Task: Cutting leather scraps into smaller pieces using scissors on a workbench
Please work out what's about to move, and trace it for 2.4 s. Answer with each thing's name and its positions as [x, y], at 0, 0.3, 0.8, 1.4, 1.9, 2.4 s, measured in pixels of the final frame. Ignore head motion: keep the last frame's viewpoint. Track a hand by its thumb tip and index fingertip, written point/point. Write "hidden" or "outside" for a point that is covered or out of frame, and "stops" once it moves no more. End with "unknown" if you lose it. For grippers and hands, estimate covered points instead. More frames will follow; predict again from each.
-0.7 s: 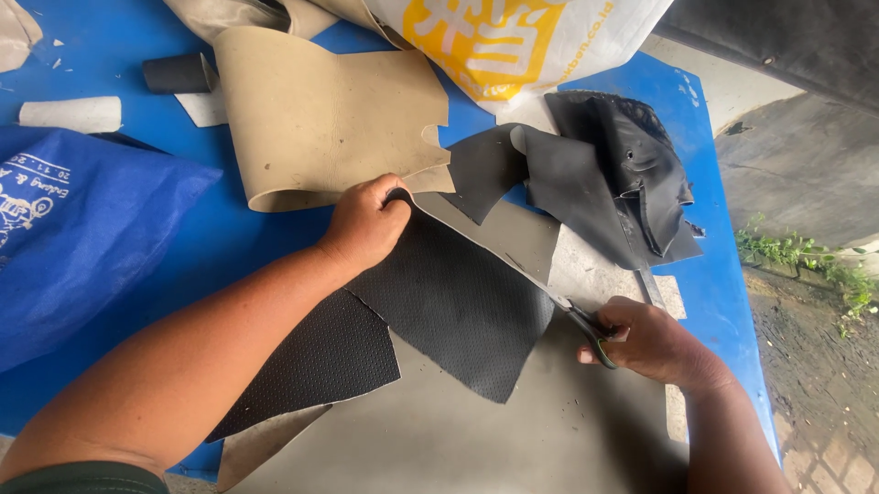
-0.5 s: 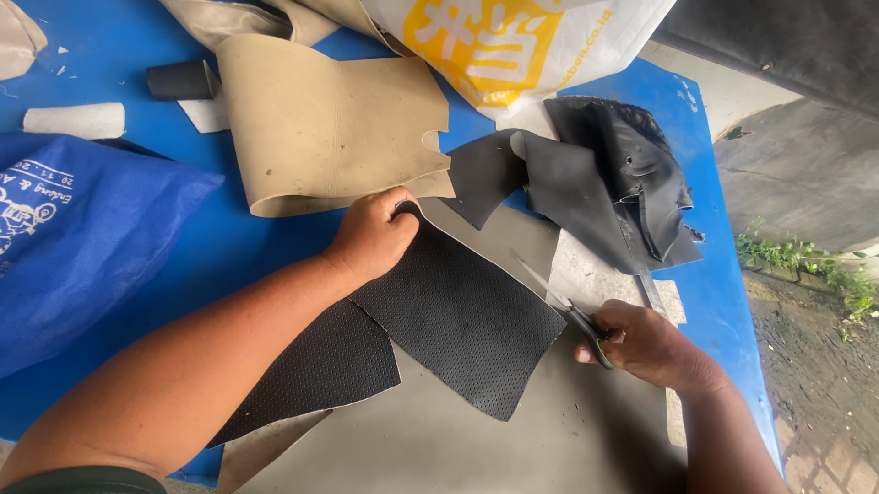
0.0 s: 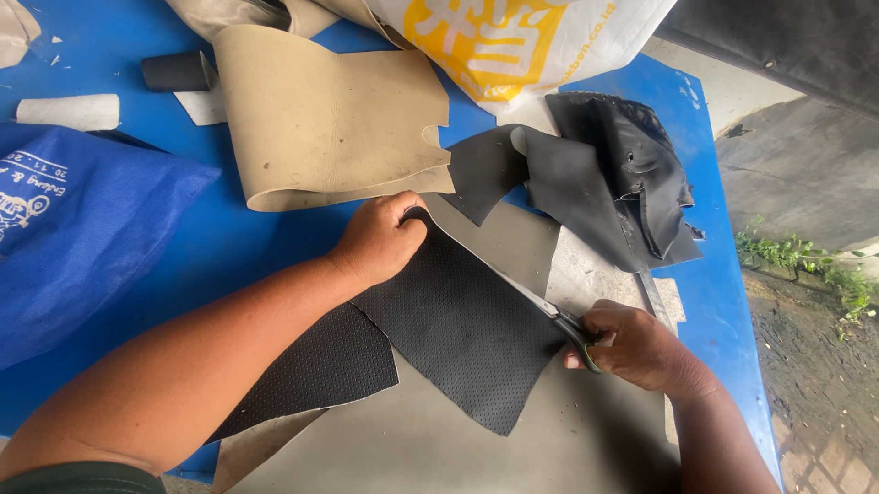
black perforated leather piece: [464, 327] [469, 338] [475, 358] [485, 373] [492, 382] [491, 379]
scissors with black and green handles: [558, 317] [550, 320] [539, 319] [534, 313] [530, 312] [546, 301]
left hand: [413, 221]/[420, 227] [420, 229]/[428, 237] [433, 246]/[444, 256] [451, 269]/[461, 274] [471, 291]/[481, 231] [474, 280]/[498, 242]
right hand: [568, 361]/[592, 352] [563, 363]/[586, 352] [547, 365]/[576, 353] [539, 359]/[572, 349] [533, 361]/[567, 346] [539, 348]/[564, 333]

